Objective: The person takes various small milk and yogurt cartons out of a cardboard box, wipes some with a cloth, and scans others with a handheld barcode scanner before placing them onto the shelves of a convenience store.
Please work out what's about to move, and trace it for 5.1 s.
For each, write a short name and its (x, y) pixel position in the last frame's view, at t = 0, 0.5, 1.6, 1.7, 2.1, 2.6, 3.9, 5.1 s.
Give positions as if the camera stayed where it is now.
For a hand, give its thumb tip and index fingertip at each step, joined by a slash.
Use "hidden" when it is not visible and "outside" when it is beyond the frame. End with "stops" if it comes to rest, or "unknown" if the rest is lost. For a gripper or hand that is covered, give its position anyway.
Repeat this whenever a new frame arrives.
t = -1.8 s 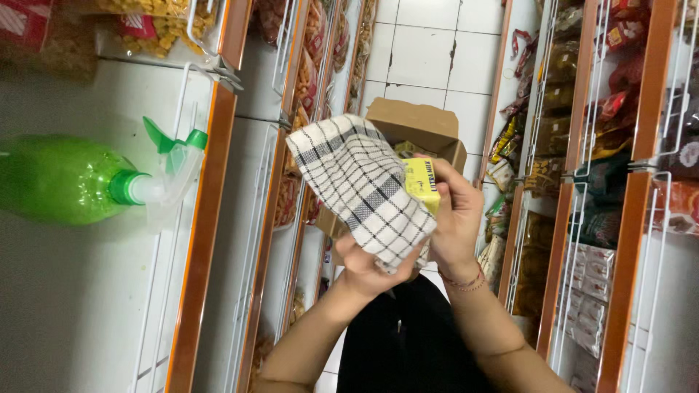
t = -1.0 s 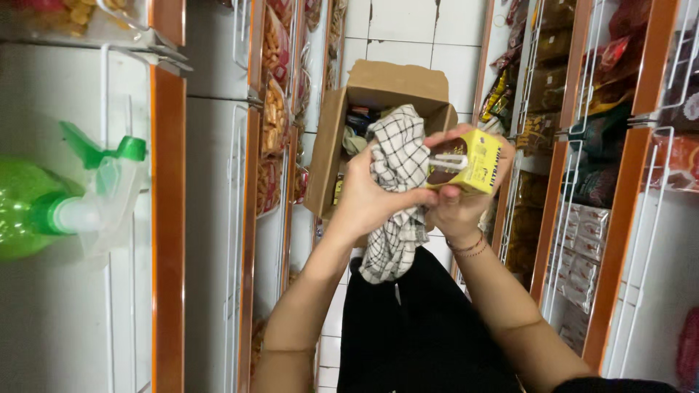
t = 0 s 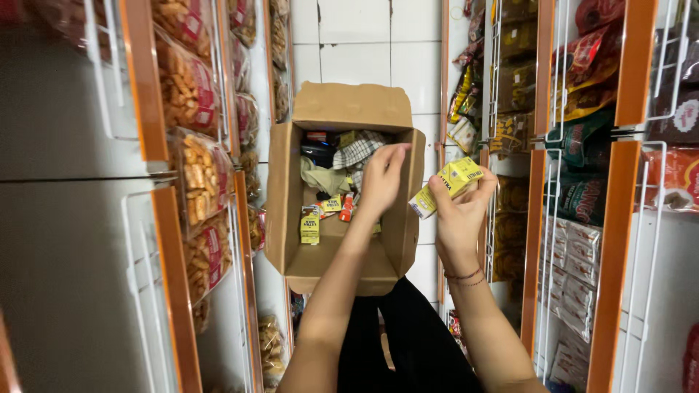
yellow Ultra Milk carton: (446, 187) (342, 246) outside outside outside outside outside hidden
left hand: (404, 149)/(406, 141) (326, 305)/(260, 247) outside outside outside unknown
right hand: (434, 179)/(469, 165) (365, 262)/(397, 176) unknown

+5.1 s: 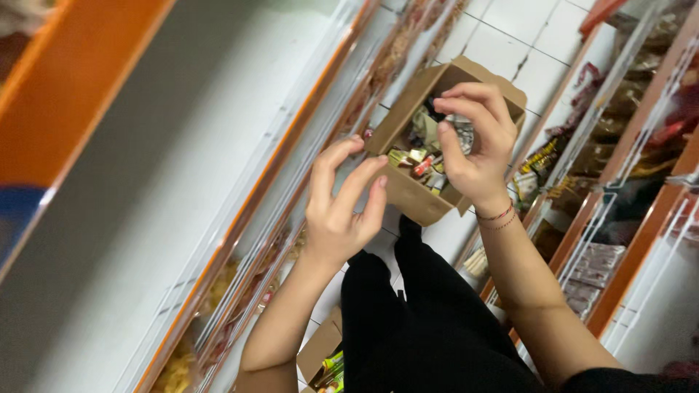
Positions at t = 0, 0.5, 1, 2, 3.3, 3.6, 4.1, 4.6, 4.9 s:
orange yogurt drink carton: (424, 165) (424, 165) (424, 165) (432, 162) (657, 25) (586, 10) outside outside outside
left hand: (379, 178)/(380, 159) (463, 141)/(464, 134) (401, 194)/(397, 197) (409, 188)/(406, 190) (529, 101)/(517, 74) (495, 78)/(466, 41) (413, 18)/outside unknown
right hand: (444, 122)/(440, 104) (516, 130)/(513, 120) (469, 151)/(466, 144) (463, 150)/(459, 142) (520, 91)/(478, 92) (468, 110)/(462, 67) (430, 17)/outside outside outside

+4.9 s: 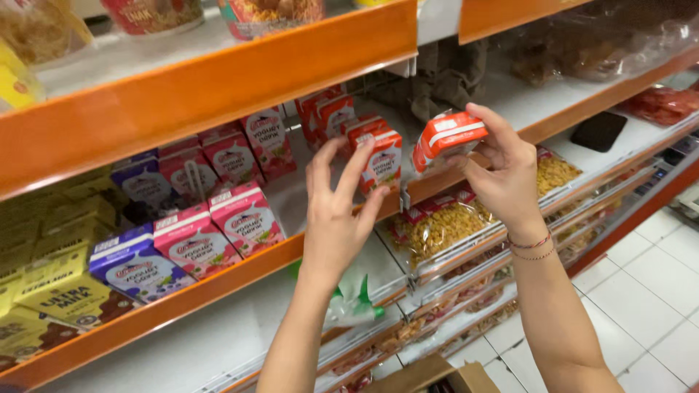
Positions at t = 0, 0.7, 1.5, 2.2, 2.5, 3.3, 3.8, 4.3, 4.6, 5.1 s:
orange yogurt drink carton: (448, 140) (421, 148) (418, 139) hidden hidden hidden hidden hidden hidden hidden
orange yogurt drink carton: (444, 374) (444, 374) (444, 374) (444, 374) (444, 374) (444, 374) (444, 374) (444, 374) (440, 359) (437, 365)
black barcode scanner: (436, 384) (436, 384) (436, 384) (436, 384) (436, 384) (436, 384) (428, 385) (422, 383) (422, 392) (423, 391)
left hand: (382, 187)/(368, 142) (370, 184)/(361, 141) (372, 180)/(362, 134) (434, 366)/(434, 354) outside outside/(411, 392) outside outside outside outside
right hand: (454, 156)/(469, 107) (432, 151)/(432, 109) (427, 142)/(433, 128) (477, 317)/(481, 306) (466, 359)/(466, 352) outside/(428, 372) (426, 392)/(423, 386) outside (441, 389)/(439, 366) (432, 382)/(432, 368)

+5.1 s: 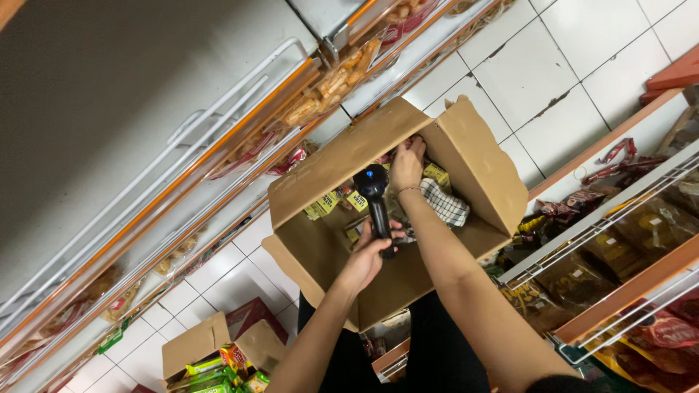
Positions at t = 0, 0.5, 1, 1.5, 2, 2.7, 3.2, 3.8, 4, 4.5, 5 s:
orange yogurt drink carton: (403, 146) (392, 150) (505, 256) outside outside outside hidden hidden hidden hidden hidden
black barcode scanner: (374, 196) (387, 241) hidden hidden hidden hidden hidden hidden hidden hidden hidden
left hand: (387, 245)/(385, 217) (399, 240)/(390, 224) (427, 289)/(425, 236) (544, 375)/(531, 320) outside/(578, 354) (494, 350)/(463, 302) unknown
right hand: (398, 155)/(400, 138) (392, 163)/(398, 142) (518, 216)/(510, 191) outside outside outside/(652, 6) unknown

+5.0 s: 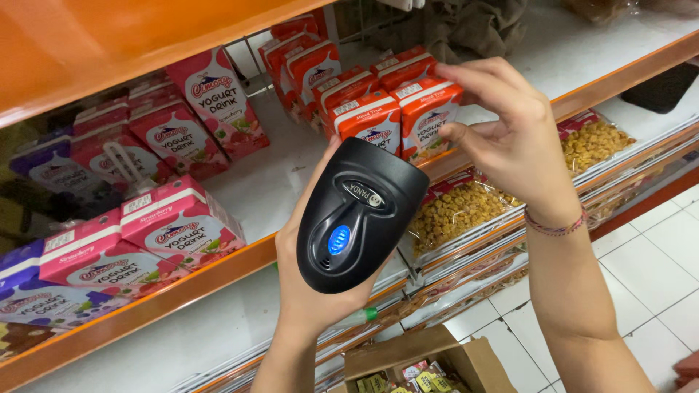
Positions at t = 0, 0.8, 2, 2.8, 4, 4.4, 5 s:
black barcode scanner: (358, 215) (385, 299) (403, 379) (400, 369) (436, 371) (427, 374) outside
left hand: (398, 231)/(336, 141) (399, 342)/(384, 287) (409, 391)/(401, 378) (406, 383)/(401, 372) outside/(437, 374) outside/(433, 381) outside
right hand: (448, 125)/(443, 71) (498, 222)/(525, 207) (415, 355)/(412, 347) (405, 362)/(408, 339) (432, 383)/(432, 367) (474, 353)/(463, 325) (464, 339)/(460, 310)

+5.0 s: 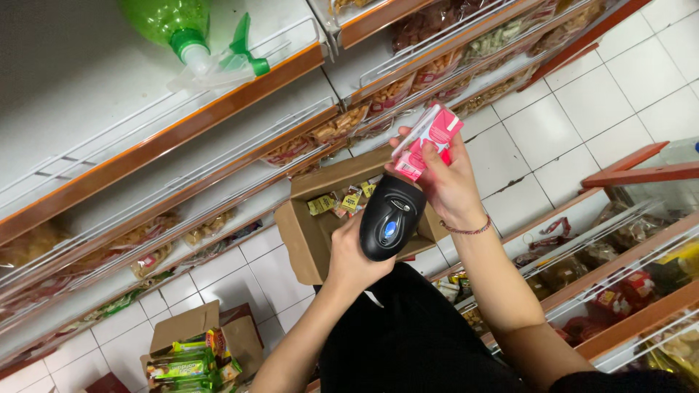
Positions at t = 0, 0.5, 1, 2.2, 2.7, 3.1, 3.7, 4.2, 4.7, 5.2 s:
pink strawberry yogurt carton: (426, 143) (410, 149) (254, 21) outside outside outside outside outside outside outside
black barcode scanner: (391, 218) (364, 215) (144, 169) outside outside outside outside outside outside outside
left hand: (395, 239)/(385, 208) (378, 238)/(365, 215) (203, 201)/(135, 134) outside outside outside outside outside outside outside
right hand: (426, 144)/(429, 114) (403, 153)/(395, 135) (256, 60)/outside outside outside outside outside outside outside outside

